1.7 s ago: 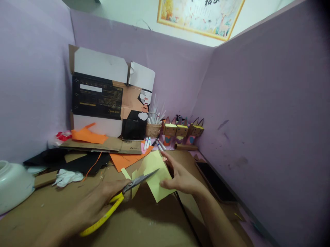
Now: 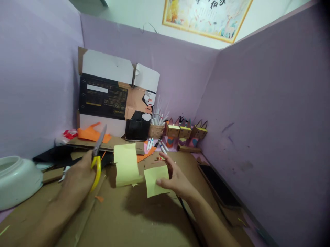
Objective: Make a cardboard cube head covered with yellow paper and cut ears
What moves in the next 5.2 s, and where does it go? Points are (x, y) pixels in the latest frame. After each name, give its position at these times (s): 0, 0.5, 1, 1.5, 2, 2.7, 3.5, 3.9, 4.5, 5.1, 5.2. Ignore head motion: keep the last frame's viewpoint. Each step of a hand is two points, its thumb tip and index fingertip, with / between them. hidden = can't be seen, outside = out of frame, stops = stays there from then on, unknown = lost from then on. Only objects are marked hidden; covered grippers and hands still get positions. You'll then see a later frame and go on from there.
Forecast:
red and yellow handled scissors: (96, 158) (89, 165) (81, 174) stops
small cardboard cube: (157, 172) (152, 165) (150, 168) (150, 176) (148, 176) (151, 179) (156, 175) (153, 171) (147, 173) stops
yellow paper square: (157, 181) (160, 169) (157, 172) (144, 173) (140, 171) (152, 179) (161, 188) (153, 182) (145, 175) (148, 171) (147, 172)
right hand: (156, 183)/(158, 153) (160, 169)/(162, 154) (160, 171)/(164, 157) (160, 164)/(152, 163) (159, 163)/(153, 167) (148, 185)/(151, 167) (150, 188)/(157, 166) (150, 186)/(153, 163) (152, 186)/(154, 157) (158, 170)/(159, 153) (161, 167)/(157, 154)

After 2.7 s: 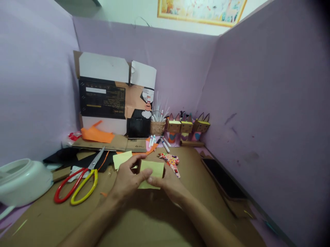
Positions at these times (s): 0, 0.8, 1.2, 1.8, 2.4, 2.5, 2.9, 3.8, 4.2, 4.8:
small cardboard cube: (151, 174) (155, 170) (152, 166) (147, 168) (149, 166) (148, 168) (148, 174) (152, 173) stops
yellow paper square: (152, 174) (160, 182) (152, 177) (145, 171) (148, 167) (147, 167) (145, 164) (153, 173) stops
left hand: (152, 169)/(147, 157) (149, 181)/(146, 154) (148, 167)/(146, 156) (145, 166)/(148, 161) (149, 163)/(150, 156) (149, 164)/(149, 159) (145, 163)/(145, 163) (153, 169)/(154, 163) stops
right hand: (148, 180)/(150, 163) (149, 183)/(155, 161) (149, 180)/(153, 159) (152, 181)/(154, 153) (157, 165)/(158, 149) (160, 162)/(156, 150) (158, 161)/(154, 153) (156, 166)/(157, 161) stops

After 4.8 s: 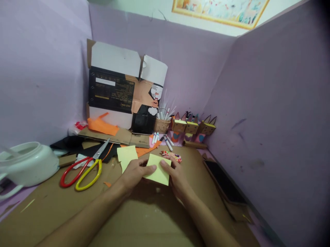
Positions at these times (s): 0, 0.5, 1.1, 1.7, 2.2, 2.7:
red and yellow handled scissors: (92, 161) (92, 161) (92, 161) (93, 162) (110, 157) (142, 178)
small cardboard cube: (157, 171) (157, 177) (158, 170) (163, 165) (172, 160) (176, 154)
yellow paper square: (158, 169) (159, 167) (161, 170) (170, 161) (179, 157) (182, 159)
left hand: (158, 165)/(159, 162) (159, 164)/(158, 166) (160, 167)/(163, 160) (97, 166)/(92, 163) (119, 151)/(119, 151) (139, 184)/(149, 162)
right hand: (161, 161)/(161, 160) (160, 160)/(159, 161) (159, 165)/(160, 159) (167, 157)/(167, 152) (177, 153)/(177, 146) (179, 156)/(185, 147)

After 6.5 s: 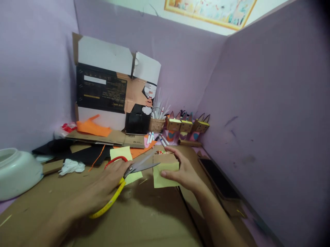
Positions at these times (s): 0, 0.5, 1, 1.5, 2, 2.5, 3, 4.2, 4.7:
red and yellow handled scissors: hidden (128, 182) (127, 182) (127, 183) (127, 183) (128, 183) (128, 184) (120, 168) (90, 169)
small cardboard cube: (166, 163) (164, 169) (163, 169) (163, 169) (162, 169) (161, 171) (160, 171) (157, 173) (155, 169)
yellow paper square: (166, 175) (164, 181) (164, 182) (163, 182) (163, 183) (161, 185) (160, 185) (159, 184) (158, 173)
right hand: (161, 173)/(164, 148) (159, 180)/(161, 151) (159, 181)/(160, 152) (158, 181)/(160, 152) (158, 183)/(160, 153) (156, 185)/(158, 153) (155, 185)/(158, 154) (153, 185)/(156, 156) (155, 169)/(159, 156)

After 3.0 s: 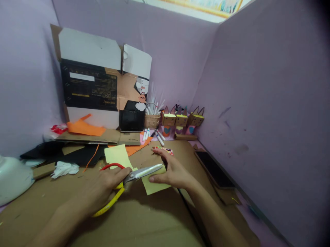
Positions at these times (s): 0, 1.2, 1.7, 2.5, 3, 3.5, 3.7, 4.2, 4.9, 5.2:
red and yellow handled scissors: (123, 182) (113, 167) (83, 171) (71, 176) stops
small cardboard cube: (155, 167) (152, 169) (150, 165) (135, 180) (140, 180) (139, 181) (136, 178) (136, 179) (141, 170) (138, 179)
yellow paper square: (156, 180) (154, 180) (153, 168) (137, 180) (144, 169) (142, 170) (138, 165) (141, 168) (151, 167) (147, 175)
left hand: (118, 183)/(132, 176) (114, 170)/(120, 166) (82, 170)/(81, 169) (129, 174)/(133, 171) (137, 168)/(138, 160) (136, 170)/(139, 164) (131, 165)/(135, 163) (135, 167)/(138, 166) (129, 161)/(133, 162) (131, 164)/(136, 162)
right hand: (150, 181)/(153, 150) (148, 181)/(151, 152) (149, 165)/(154, 152) (144, 171)/(140, 165) (143, 167)/(143, 162) (142, 168)/(143, 164) (144, 165)/(141, 162) (138, 182)/(143, 158) (146, 169)/(146, 158) (143, 176)/(145, 158)

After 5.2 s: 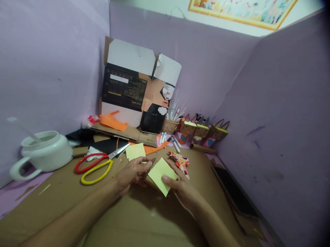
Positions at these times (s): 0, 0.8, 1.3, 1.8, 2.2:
small cardboard cube: (156, 177) (137, 151) (140, 153) (143, 156) (147, 160)
yellow paper square: (162, 176) (142, 194) stops
colorful patterned glue gun: (180, 162) (180, 162) (180, 162) (188, 153) (184, 158)
left hand: (154, 162)/(155, 162) (132, 145)/(137, 143) (131, 145)/(141, 146) (133, 150)/(143, 147) (138, 151)/(149, 154)
right hand: (163, 176)/(163, 160) (168, 167)/(170, 161) (178, 167)/(184, 171) (183, 161)/(183, 160) (182, 169)/(174, 161)

